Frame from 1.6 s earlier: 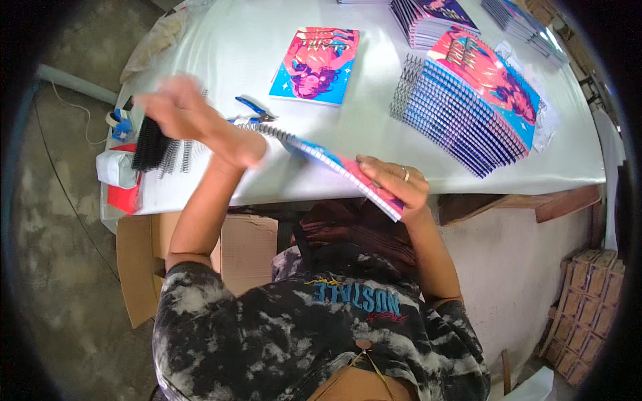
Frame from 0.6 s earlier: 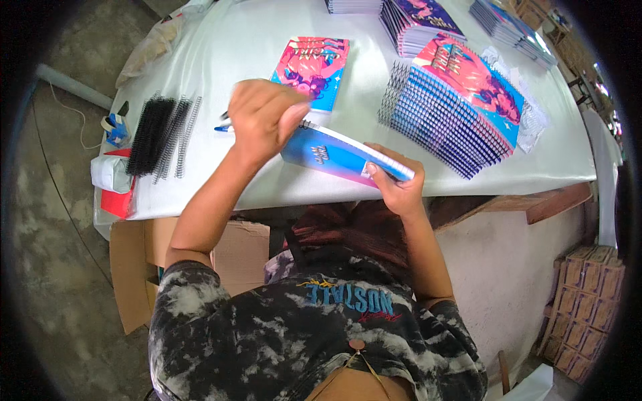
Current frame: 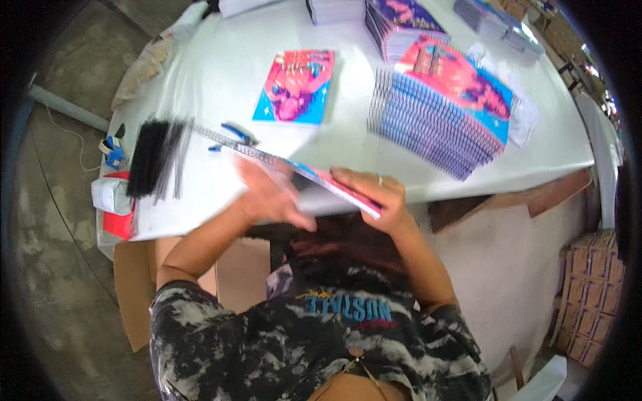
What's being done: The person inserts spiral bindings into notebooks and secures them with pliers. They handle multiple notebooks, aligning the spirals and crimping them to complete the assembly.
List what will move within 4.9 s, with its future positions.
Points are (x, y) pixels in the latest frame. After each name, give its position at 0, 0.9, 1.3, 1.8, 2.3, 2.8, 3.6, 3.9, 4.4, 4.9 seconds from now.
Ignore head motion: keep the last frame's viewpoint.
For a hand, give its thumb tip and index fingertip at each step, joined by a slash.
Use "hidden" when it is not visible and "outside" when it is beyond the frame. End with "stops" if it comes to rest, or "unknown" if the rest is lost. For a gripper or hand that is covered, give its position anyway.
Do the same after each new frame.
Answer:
pink and blue Glam Girl notebook: (319, 181) (333, 175) (323, 175) (317, 190) (310, 166) (320, 163) (364, 113) (479, 40) (461, 78) (463, 79)
black spiral coil: (246, 148) (253, 133) (274, 136) (281, 166) (294, 153) (338, 118) (439, 95) (464, 92) (446, 97) (448, 104)
pink and blue Glam Girl notebook: (295, 90) (295, 90) (295, 90) (295, 90) (295, 90) (295, 90) (295, 90) (295, 90) (295, 90) (297, 123)
left hand: (301, 199)/(265, 143) (341, 154)/(317, 150) (328, 218)/(306, 141) (344, 225)/(313, 146) (354, 245)/(352, 202) (278, 172)/(277, 145) (303, 66)/(259, 30) (444, 5)/outside (392, 45)/(384, 53) (264, 148)/(269, 133)
right hand: (353, 187)/(341, 171) (353, 183)/(349, 163) (351, 193)/(337, 168) (338, 195)/(324, 173) (338, 196)/(325, 166) (291, 207)/(308, 129) (401, 84)/(428, 64) (534, 112)/(547, 118) (501, 127)/(513, 124) (376, 146)/(387, 124)

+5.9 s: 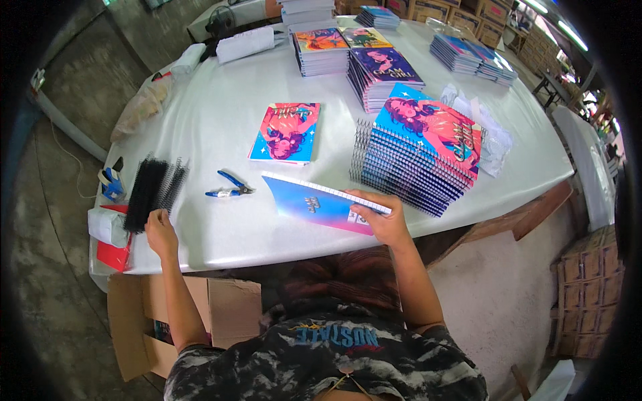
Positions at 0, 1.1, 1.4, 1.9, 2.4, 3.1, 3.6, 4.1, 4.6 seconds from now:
pink and blue Glam Girl notebook: (321, 206) (334, 197) (334, 197) (334, 197) (332, 204) (327, 210) (323, 216) (322, 220) (309, 230)
black spiral coil: (171, 190) (238, 188) (248, 186) (244, 198) (245, 168) (224, 174) (233, 168) (246, 179) (240, 185)
left hand: (166, 212)/(162, 214) (264, 168)/(265, 177) (278, 166)/(274, 176) (275, 147)/(269, 173) (280, 169)/(281, 153) (273, 181)/(277, 166) (270, 191)/(273, 169) (289, 206)/(269, 144) (281, 229)/(236, 171)
right hand: (351, 209)/(345, 191) (369, 200)/(369, 181) (370, 200)/(369, 182) (369, 204)/(364, 189) (367, 212)/(363, 196) (359, 224)/(351, 206) (358, 226)/(346, 210) (352, 231)/(345, 214) (340, 236)/(336, 216)

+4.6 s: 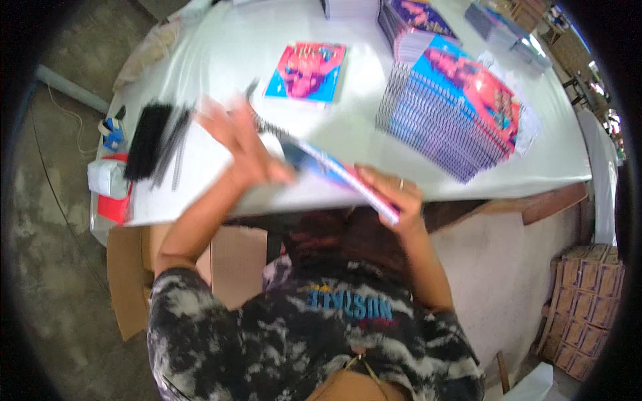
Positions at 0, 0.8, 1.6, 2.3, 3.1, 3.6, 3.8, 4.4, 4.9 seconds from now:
pink and blue Glam Girl notebook: (336, 175) (326, 168) (333, 180) (332, 164) (328, 178) (316, 145) (308, 137) (308, 151) (385, 130)
black spiral coil: (256, 120) (236, 119) (256, 132) (289, 128) (272, 138) (315, 135) (322, 114) (352, 117) (445, 118)
left hand: (299, 173)/(252, 104) (305, 181)/(257, 117) (310, 161)/(257, 86) (331, 219)/(315, 146) (351, 211)/(311, 114) (352, 230)/(345, 171) (361, 205)/(324, 143) (282, 106)/(287, 94) (350, 101)/(347, 86)
right hand: (365, 187)/(364, 164) (353, 194)/(352, 171) (358, 188)/(356, 170) (365, 182)/(357, 164) (352, 182)/(344, 156) (340, 180)/(338, 148) (331, 169)/(336, 130) (305, 113)/(313, 107) (422, 109)/(447, 88)

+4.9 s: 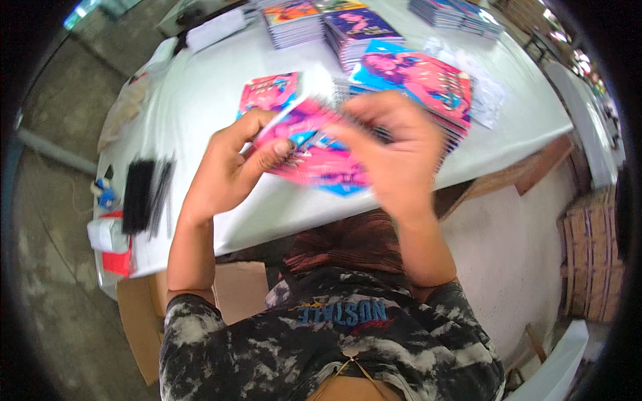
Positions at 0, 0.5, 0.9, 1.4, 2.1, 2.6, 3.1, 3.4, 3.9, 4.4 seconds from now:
pink and blue Glam Girl notebook: (321, 150) (431, 80) (420, 77) stops
black spiral coil: (366, 125) (445, 59) (430, 53) stops
pink and blue Glam Girl notebook: (269, 96) (269, 96) (271, 102) (288, 193) (312, 170) (318, 158) (322, 154) (326, 153) (325, 158) (335, 151)
black spiral coil: hidden hidden hidden hidden (164, 179) (260, 202) hidden hidden hidden (268, 186)
left hand: (288, 133)/(286, 121) (373, 56)/(364, 56) (298, 95)/(297, 81) (233, 193)/(234, 175) (155, 207)/(155, 204) (246, 175)/(229, 159) (373, 250)/(372, 224) (362, 233)/(350, 213) (359, 212)/(356, 201) (263, 199)/(272, 211)
right hand: (350, 122)/(367, 97) (479, 108)/(481, 99) (477, 134)/(491, 126) (333, 171)/(336, 159) (350, 169)/(346, 152) (358, 159)/(356, 141) (357, 157)/(357, 138) (361, 155)/(360, 138) (361, 160)/(360, 142) (369, 152)/(368, 135)

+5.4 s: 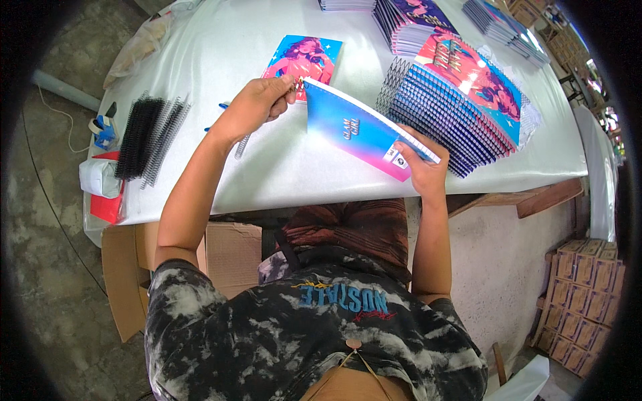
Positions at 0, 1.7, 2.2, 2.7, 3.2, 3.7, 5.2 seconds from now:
pink and blue Glam Girl notebook: (360, 132) (342, 149) (333, 154) (316, 177) (324, 175) (327, 169) (297, 143)
black spiral coil: (253, 120) (231, 85) (254, 97) (249, 126) (254, 137) (259, 128) (289, 129)
left hand: (291, 75)/(292, 101) (279, 106)/(283, 93) (307, 189)/(302, 132) (270, 151)/(231, 98) (299, 170)/(230, 108) (320, 233)/(317, 183) (342, 232)/(345, 177)
right hand: (397, 145)/(397, 126) (379, 169)/(370, 147) (361, 173)/(358, 151) (341, 190)/(338, 167) (346, 195)/(342, 175) (351, 179)/(349, 155) (331, 170)/(321, 139)

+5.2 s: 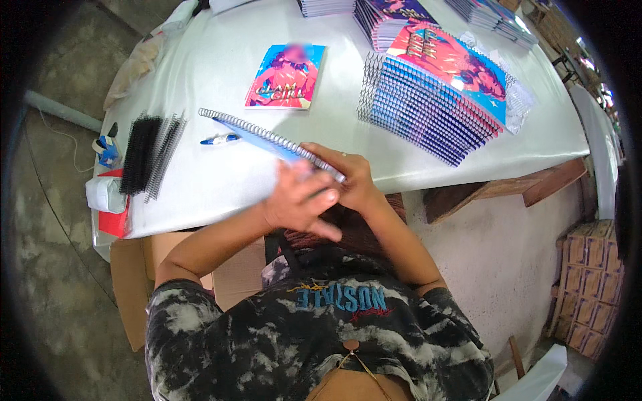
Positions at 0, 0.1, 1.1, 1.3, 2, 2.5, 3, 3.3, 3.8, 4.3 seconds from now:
pink and blue Glam Girl notebook: (281, 147) (301, 175) (282, 163) (300, 153) (458, 66) (454, 63) stops
black spiral coil: (273, 135) (266, 157) (309, 120) (328, 109) (443, 87) (438, 87) stops
pink and blue Glam Girl notebook: (287, 76) (287, 76) (287, 76) (287, 76) (287, 76) (277, 87) (278, 88) (294, 72) (316, 136) (312, 132)
left hand: (336, 231)/(330, 176) (325, 183)/(294, 132) (271, 118)/(272, 110) (282, 106)/(273, 100) (387, 43)/(386, 44) (269, 127)/(274, 111) (259, 113)/(239, 96) (251, 97)/(224, 70) (286, 146)/(286, 126) (164, 182)/(160, 182)
right hand: (319, 170)/(304, 141) (308, 180)/(292, 154) (290, 131)/(292, 116) (303, 116)/(309, 104) (497, 117)/(512, 107) (346, 156)/(358, 118) (274, 140)/(273, 99) (316, 95)/(317, 87) (354, 132)/(355, 113) (353, 130)/(348, 110)

